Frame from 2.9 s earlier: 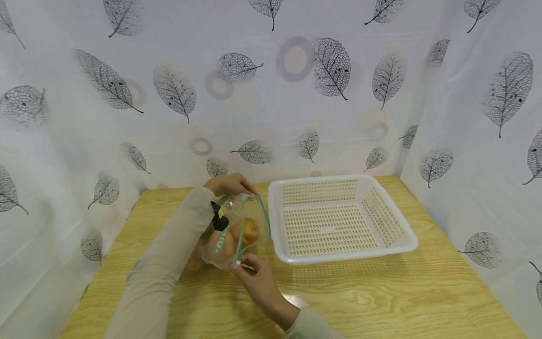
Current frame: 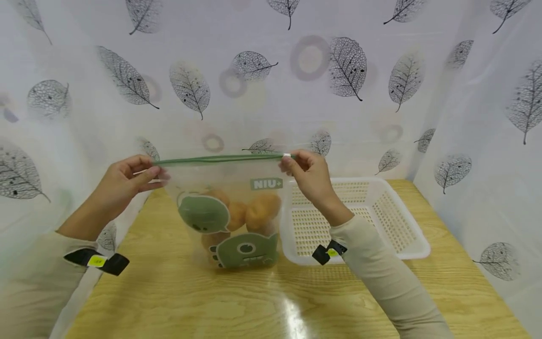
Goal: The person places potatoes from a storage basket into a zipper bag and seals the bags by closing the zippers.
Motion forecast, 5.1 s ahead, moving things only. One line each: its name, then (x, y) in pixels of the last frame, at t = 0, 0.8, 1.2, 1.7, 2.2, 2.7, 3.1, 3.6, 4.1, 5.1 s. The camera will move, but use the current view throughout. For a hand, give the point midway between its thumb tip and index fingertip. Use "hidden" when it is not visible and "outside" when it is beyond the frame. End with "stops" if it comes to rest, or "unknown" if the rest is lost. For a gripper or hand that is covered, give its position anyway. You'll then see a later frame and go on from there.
green dinosaur zipper bag of potatoes: (236, 214) (237, 214) (238, 214) (238, 218) (237, 222) (237, 222) (237, 224) (237, 225) (242, 226) (243, 230)
left hand: (156, 171) (179, 165) (176, 164) (175, 174) (176, 180) (176, 180) (176, 181) (163, 177) (210, 213) (281, 193)
right hand: (281, 160) (283, 161) (285, 161) (291, 169) (291, 180) (300, 179) (295, 178) (294, 180) (293, 182) (291, 185)

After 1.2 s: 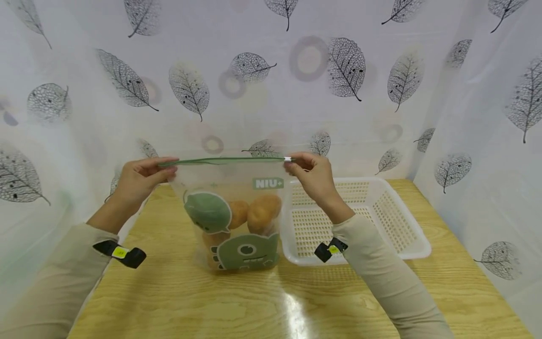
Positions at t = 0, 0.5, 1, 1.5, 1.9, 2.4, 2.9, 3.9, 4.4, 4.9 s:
green dinosaur zipper bag of potatoes: (237, 215) (237, 219) (237, 224) (237, 224) (237, 225) (237, 226) (241, 227) (243, 231) stops
left hand: (175, 166) (174, 175) (175, 182) (176, 182) (175, 183) (162, 179) (210, 215) (281, 193) stops
right hand: (284, 162) (290, 169) (291, 180) (299, 180) (294, 179) (293, 181) (292, 183) (290, 185) stops

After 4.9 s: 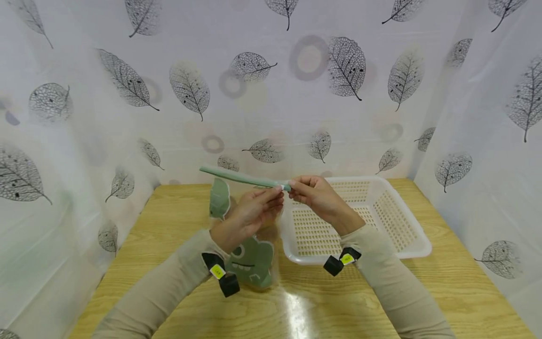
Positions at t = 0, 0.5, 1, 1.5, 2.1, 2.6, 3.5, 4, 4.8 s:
green dinosaur zipper bag of potatoes: (244, 231) (245, 231) (245, 231) (245, 231) (243, 232) (241, 232) (237, 231) (233, 232) (227, 230)
left hand: (280, 189) (269, 186) (252, 184) (235, 183) (210, 177) (186, 173) (178, 173) (182, 171) (172, 172)
right hand: (289, 186) (290, 186) (291, 186) (294, 186) (299, 186) (302, 185) (296, 180) (284, 183) (255, 223)

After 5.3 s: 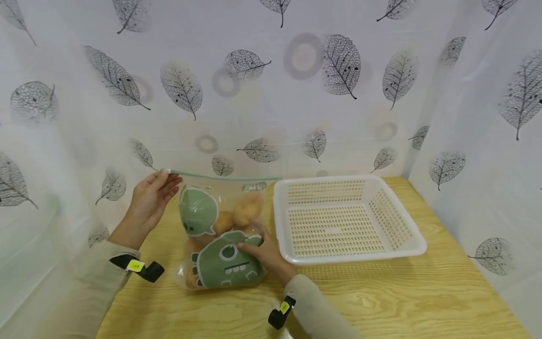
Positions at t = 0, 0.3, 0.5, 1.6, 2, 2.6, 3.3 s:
left hand: (169, 172) (175, 187) (186, 211) (213, 220) (214, 221) (213, 221) (209, 226)

